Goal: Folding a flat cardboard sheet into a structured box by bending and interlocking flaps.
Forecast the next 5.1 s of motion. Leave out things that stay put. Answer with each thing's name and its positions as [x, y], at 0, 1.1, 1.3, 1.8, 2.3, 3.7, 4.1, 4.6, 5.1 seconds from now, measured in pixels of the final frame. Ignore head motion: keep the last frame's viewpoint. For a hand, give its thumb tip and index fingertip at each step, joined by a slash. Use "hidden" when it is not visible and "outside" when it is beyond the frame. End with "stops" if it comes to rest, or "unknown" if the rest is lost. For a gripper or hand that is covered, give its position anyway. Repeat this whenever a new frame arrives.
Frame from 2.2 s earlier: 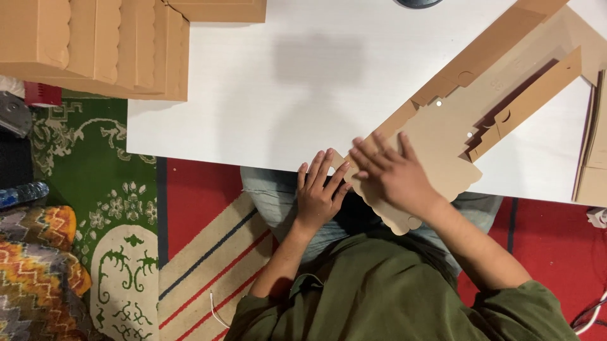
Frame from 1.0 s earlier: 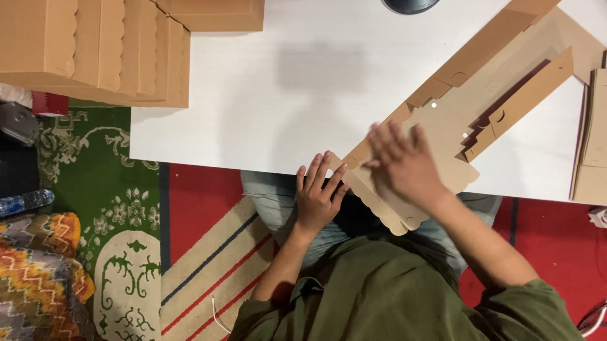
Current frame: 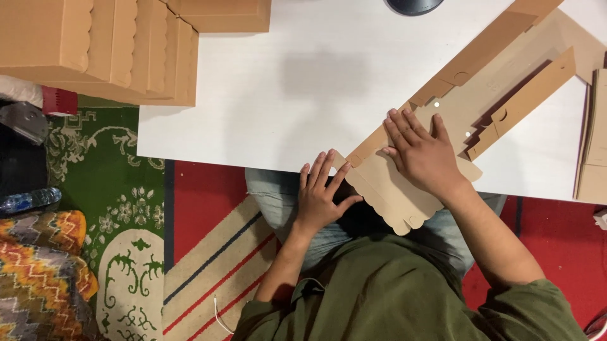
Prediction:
flat brown cardboard box blank with scalloped edges: [459, 113] [455, 93] [450, 83] [449, 76] stops
left hand: [364, 197]/[351, 162] [314, 137]/[328, 132] [311, 123]/[319, 115] [318, 104]/[306, 81] [319, 105]/[315, 90] [331, 109]/[318, 98] [340, 112]/[319, 95] [340, 114]/[317, 95] [345, 113]/[316, 92]
right hand: [384, 148]/[385, 119] [394, 165]/[387, 135] [401, 166]/[394, 138] stops

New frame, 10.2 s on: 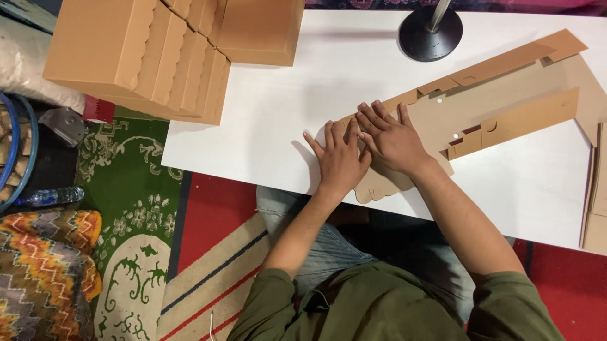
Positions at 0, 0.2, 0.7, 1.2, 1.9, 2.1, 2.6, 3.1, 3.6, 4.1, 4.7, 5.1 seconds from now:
flat brown cardboard box blank with scalloped edges: [457, 114] [456, 116] [454, 117] [456, 116] [455, 117] [457, 115] [459, 113] [465, 111] [461, 108] [463, 104] stops
left hand: [368, 149]/[354, 122] [367, 154]/[353, 122] [367, 158]/[354, 118] [374, 150]/[355, 119] [374, 141]/[359, 116] [379, 136]/[362, 113] [383, 134]/[367, 110] [388, 133]/[376, 108] [400, 129]/[383, 102] [380, 137]/[351, 116] [394, 129]/[365, 109] [416, 117]/[410, 88]
right hand: [360, 135]/[358, 115] [362, 134]/[357, 116] [364, 131]/[361, 114] [368, 126]/[368, 105] [371, 125]/[372, 105] [380, 117]/[385, 97] [386, 123]/[379, 102] [402, 120]/[397, 101] [405, 122]/[399, 99] [406, 118]/[406, 100] [416, 105]/[416, 95] [423, 105]/[419, 94]

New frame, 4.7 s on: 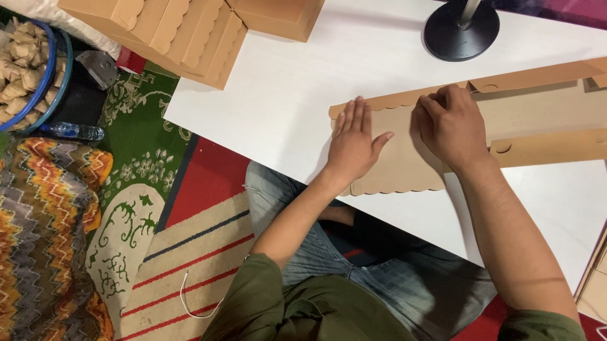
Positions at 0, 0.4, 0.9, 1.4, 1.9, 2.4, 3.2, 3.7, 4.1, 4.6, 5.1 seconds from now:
left hand: [390, 133]/[367, 107] [419, 124]/[420, 93] [415, 125]/[406, 91] [372, 134]/[365, 106] [370, 130]/[357, 105] [419, 127]/[418, 97] [384, 130]/[379, 100] [358, 132]/[355, 107] [351, 120]/[339, 104] [352, 122]/[338, 104] [355, 124]/[341, 100]
right hand: [421, 112]/[423, 101] [429, 114]/[428, 101] [422, 123]/[424, 102] [425, 127]/[424, 102] [424, 126]/[422, 102] [421, 131]/[424, 101] [423, 123]/[422, 96] stops

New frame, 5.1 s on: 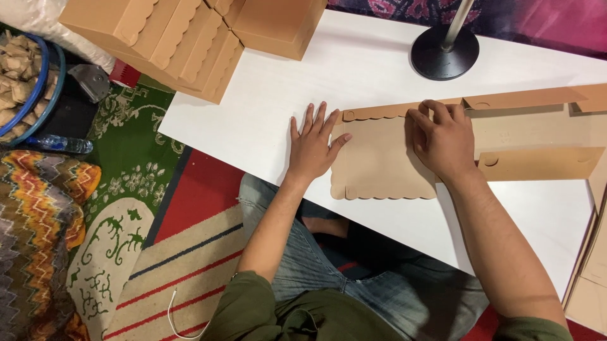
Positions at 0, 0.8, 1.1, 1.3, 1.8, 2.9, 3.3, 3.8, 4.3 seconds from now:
left hand: [351, 134]/[337, 111] [353, 136]/[346, 114] [352, 139]/[345, 118] [355, 141]/[348, 119] [374, 140]/[360, 114] stops

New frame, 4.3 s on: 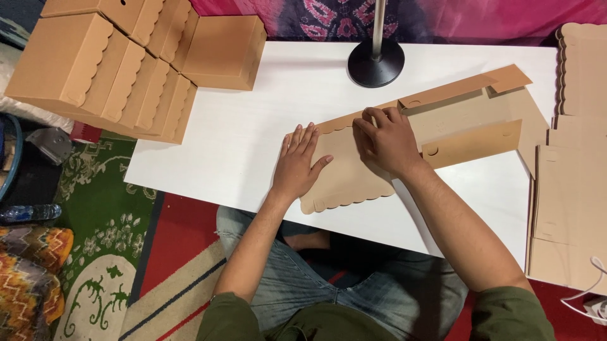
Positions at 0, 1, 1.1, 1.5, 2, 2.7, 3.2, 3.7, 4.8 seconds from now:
left hand: [332, 155]/[317, 131] [334, 157]/[319, 132] [334, 157]/[319, 132] [333, 158]/[318, 132] [334, 157]/[318, 132] [348, 156]/[343, 124] [326, 158]/[332, 128] [300, 163]/[304, 135] [294, 174]/[292, 152]
right hand: [366, 137]/[358, 121] [367, 137]/[360, 122] [367, 136]/[359, 122] [366, 137]/[358, 123] [367, 138]/[359, 123] [368, 136]/[361, 123] [368, 137]/[363, 124] [371, 136]/[359, 121] [343, 153]/[343, 130]

